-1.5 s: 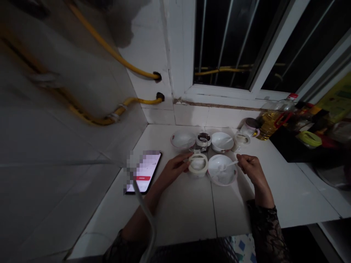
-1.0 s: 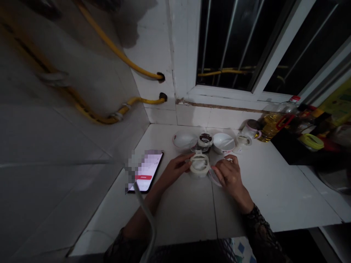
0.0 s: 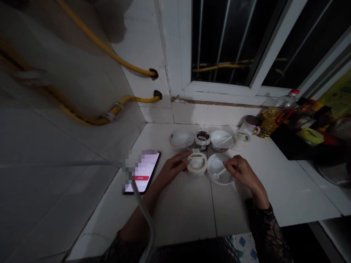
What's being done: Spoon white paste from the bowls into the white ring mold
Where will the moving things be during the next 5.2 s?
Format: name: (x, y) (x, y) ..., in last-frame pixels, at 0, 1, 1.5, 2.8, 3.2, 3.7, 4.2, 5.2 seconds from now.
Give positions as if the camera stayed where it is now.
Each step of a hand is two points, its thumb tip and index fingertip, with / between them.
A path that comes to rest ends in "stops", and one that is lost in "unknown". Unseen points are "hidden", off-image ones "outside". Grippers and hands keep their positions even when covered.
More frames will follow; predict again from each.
small white plastic spoon: (220, 172) (226, 164) (212, 157) (225, 157) (215, 166) (217, 168) (220, 163) (225, 168)
right hand: (223, 163)/(235, 173) (235, 151)/(240, 166) (226, 153)/(225, 166) (234, 152)/(239, 165) (218, 164)/(222, 171) (220, 162)/(223, 169) (220, 156)/(222, 160) (229, 156)/(230, 163)

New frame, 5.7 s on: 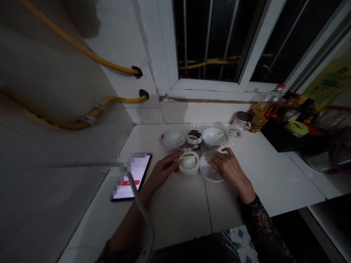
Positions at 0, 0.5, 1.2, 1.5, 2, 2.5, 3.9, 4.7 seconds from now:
small white plastic spoon: (210, 166) (210, 166) (219, 163) (221, 160) (200, 165) (222, 159) (219, 163) (198, 162)
right hand: (209, 161)/(214, 164) (210, 165)/(216, 171) (223, 152)/(230, 165) (226, 150)/(232, 163) (206, 160)/(207, 166) (227, 152)/(234, 163) (225, 152)/(233, 164) (206, 161)/(208, 168)

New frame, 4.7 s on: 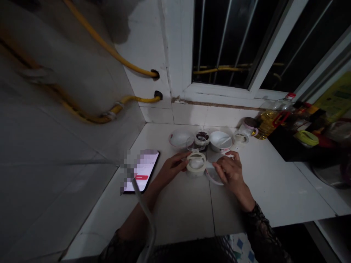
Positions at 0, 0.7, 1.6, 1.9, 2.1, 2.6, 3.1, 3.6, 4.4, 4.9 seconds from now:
small white plastic spoon: (206, 164) (220, 172) (225, 166) (225, 160) (210, 158) (227, 163) (223, 173) (221, 169) (216, 167) (223, 166)
right hand: (214, 163)/(216, 170) (224, 163)/(233, 172) (231, 155)/(239, 168) (232, 152)/(236, 166) (222, 155)/(223, 167) (233, 154)/(241, 166) (224, 163)/(236, 171) (224, 160)/(230, 169) (221, 159)/(226, 169) (228, 155)/(235, 167)

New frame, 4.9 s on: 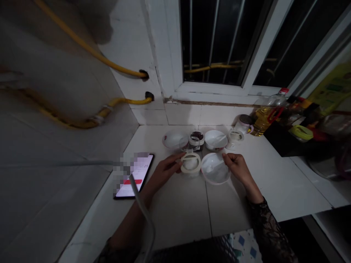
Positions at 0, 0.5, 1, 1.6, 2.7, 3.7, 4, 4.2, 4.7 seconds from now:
small white plastic spoon: (217, 165) (202, 156) (195, 164) (197, 161) (198, 165) (222, 165) (221, 173) stops
right hand: (222, 154)/(230, 165) (213, 154)/(214, 164) (204, 156)/(209, 168) (206, 154)/(210, 167) (205, 158)/(215, 167) (225, 160)/(232, 167) (224, 167)/(232, 175) (225, 163)/(231, 169) (224, 167)/(230, 173)

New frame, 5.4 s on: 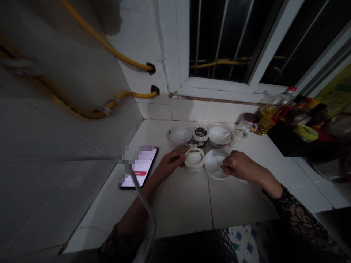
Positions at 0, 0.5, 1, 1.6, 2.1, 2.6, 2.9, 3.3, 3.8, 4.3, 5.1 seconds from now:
small white plastic spoon: (220, 168) (221, 164) (218, 159) (220, 160) (223, 168) (225, 161) (217, 149) (213, 151) (226, 167) (221, 166) (222, 159)
right hand: (224, 164)/(229, 171) (222, 160)/(229, 167) (218, 159)/(224, 164) (225, 151)/(233, 160) (224, 155)/(237, 162) (228, 148)/(238, 157) (228, 140)/(233, 153) (226, 145)/(230, 156) (224, 157)/(238, 161) (223, 154)/(235, 160) (225, 147)/(234, 157)

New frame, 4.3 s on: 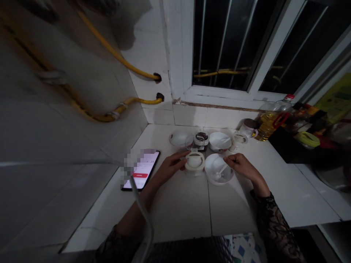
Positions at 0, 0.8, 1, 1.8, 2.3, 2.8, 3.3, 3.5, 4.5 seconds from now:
small white plastic spoon: (222, 170) (222, 163) (223, 163) (223, 157) (204, 159) (223, 162) (217, 170) (216, 170) (214, 153)
right hand: (223, 158)/(235, 165) (225, 151)/(234, 162) (225, 151)/(234, 161) (227, 150)/(229, 157) (213, 157)/(216, 166) (227, 152)/(236, 162) (217, 161)/(230, 167) (216, 160)/(230, 167) (225, 146)/(227, 160)

